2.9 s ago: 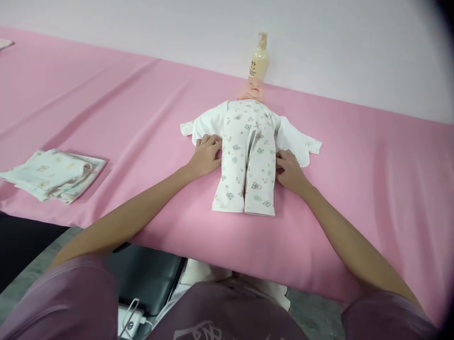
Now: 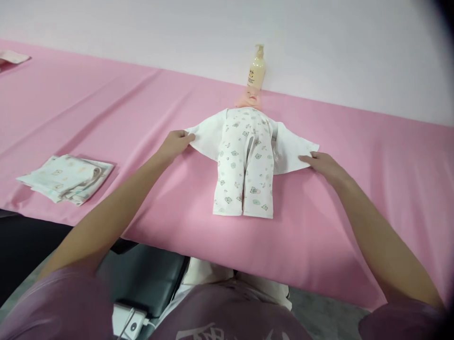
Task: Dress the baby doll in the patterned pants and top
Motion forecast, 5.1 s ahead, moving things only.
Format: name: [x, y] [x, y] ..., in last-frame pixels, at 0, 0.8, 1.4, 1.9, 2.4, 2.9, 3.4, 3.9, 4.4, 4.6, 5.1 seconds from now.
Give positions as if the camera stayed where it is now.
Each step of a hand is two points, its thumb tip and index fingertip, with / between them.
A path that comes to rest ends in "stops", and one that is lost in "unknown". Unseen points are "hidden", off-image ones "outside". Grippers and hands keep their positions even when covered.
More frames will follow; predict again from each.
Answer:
white patterned baby top: [248, 118] [244, 129] [242, 135] [244, 133] [242, 131] [245, 130] stops
left hand: [197, 137]/[190, 141] [232, 148]/[224, 140] [212, 157]/[213, 152] [217, 161]/[214, 157] [220, 157]/[221, 150] [243, 157]/[242, 159] [244, 136]/[248, 132] [249, 134]/[248, 135] stops
right hand: [298, 156]/[306, 158] [248, 138]/[253, 136] [228, 108]/[237, 113] [246, 114]/[254, 117] [248, 149]/[260, 142] [264, 149]/[272, 153] [251, 148]/[254, 149] [254, 136]/[256, 134] [255, 138]/[256, 132] [255, 138]/[255, 133] [246, 132]/[253, 133]

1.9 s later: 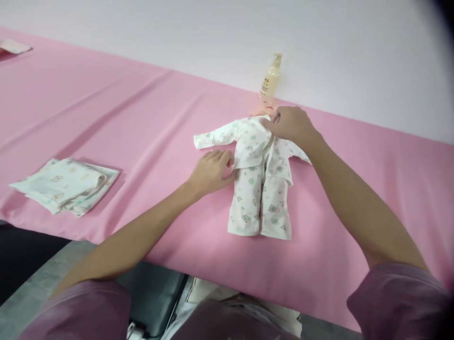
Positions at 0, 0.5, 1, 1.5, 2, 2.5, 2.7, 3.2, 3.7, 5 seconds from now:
left hand: [231, 171]/[229, 168] [236, 168]/[237, 162] [263, 171]/[261, 172] [262, 148]/[266, 144] [267, 145]/[266, 146] [268, 147]/[266, 147] [268, 146]/[265, 148] [267, 144]/[265, 150] [273, 146]/[264, 153] [256, 172]/[256, 162]
right hand: [263, 125]/[271, 127] [269, 162]/[282, 157] [287, 165]/[295, 169] [271, 162]/[275, 163] [274, 149]/[276, 146] [275, 150]/[275, 145] [275, 151]/[274, 146] [267, 145]/[273, 145] [266, 146]/[272, 147] [268, 178]/[273, 174]

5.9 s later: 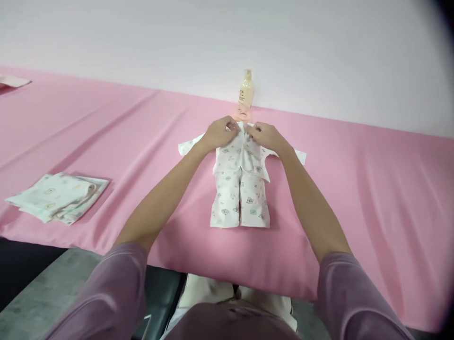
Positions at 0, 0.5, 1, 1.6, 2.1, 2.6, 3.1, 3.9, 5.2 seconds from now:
left hand: [239, 134]/[237, 132] [245, 136]/[243, 134] [244, 132]/[236, 138] [243, 133]/[239, 138] [243, 133]/[241, 137] [245, 134]/[240, 140] unknown
right hand: [240, 128]/[257, 137] [249, 134]/[256, 137] [249, 135]/[253, 136] [243, 135]/[249, 133] [241, 135]/[248, 135] [239, 136]/[247, 136] [241, 135]/[245, 135] [249, 128]/[251, 124] [239, 124]/[243, 126]

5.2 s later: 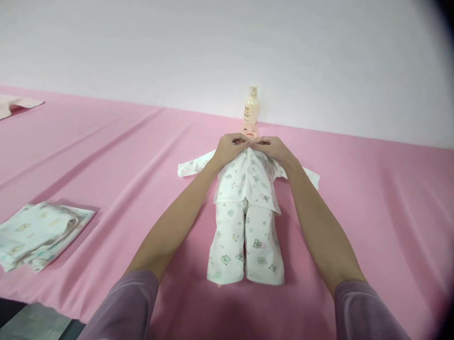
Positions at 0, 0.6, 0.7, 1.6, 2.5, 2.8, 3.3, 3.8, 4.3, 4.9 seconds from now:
left hand: [252, 141]/[251, 144] [249, 139]/[248, 143] [248, 139]/[247, 143] [251, 142]/[250, 139] [230, 145]/[228, 144] [194, 160]/[199, 162] [186, 160]/[185, 166] [172, 156]/[172, 155] [224, 283]/[210, 266] [213, 282]/[206, 287]
right hand: [246, 144]/[251, 145] [247, 147]/[253, 147] [248, 146]/[254, 146] [248, 141]/[252, 146] [272, 153]/[274, 150] [306, 174]/[298, 167] [316, 176]/[318, 177] [324, 173]/[331, 169] [278, 278]/[287, 271] [256, 293]/[265, 287]

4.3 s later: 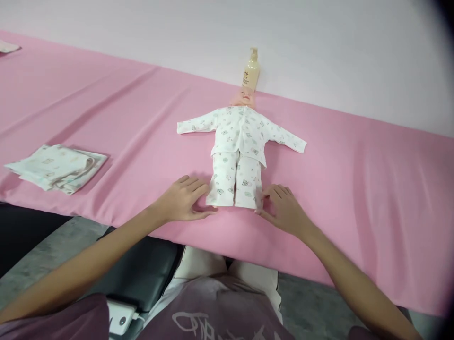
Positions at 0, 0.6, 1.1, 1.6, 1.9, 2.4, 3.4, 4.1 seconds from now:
left hand: [215, 208]/[205, 199] [207, 207]/[202, 209] [204, 208]/[203, 209] [204, 209]/[197, 215] [202, 188]/[199, 189] [209, 158]/[205, 157] [209, 158]/[205, 160] [211, 154]/[216, 141]
right hand: [255, 208]/[263, 205] [238, 214]/[245, 211] [236, 210]/[236, 212] [263, 208]/[259, 208] [269, 194]/[274, 198] [265, 170]/[271, 177] [264, 168]/[270, 175] [260, 171]/[258, 150]

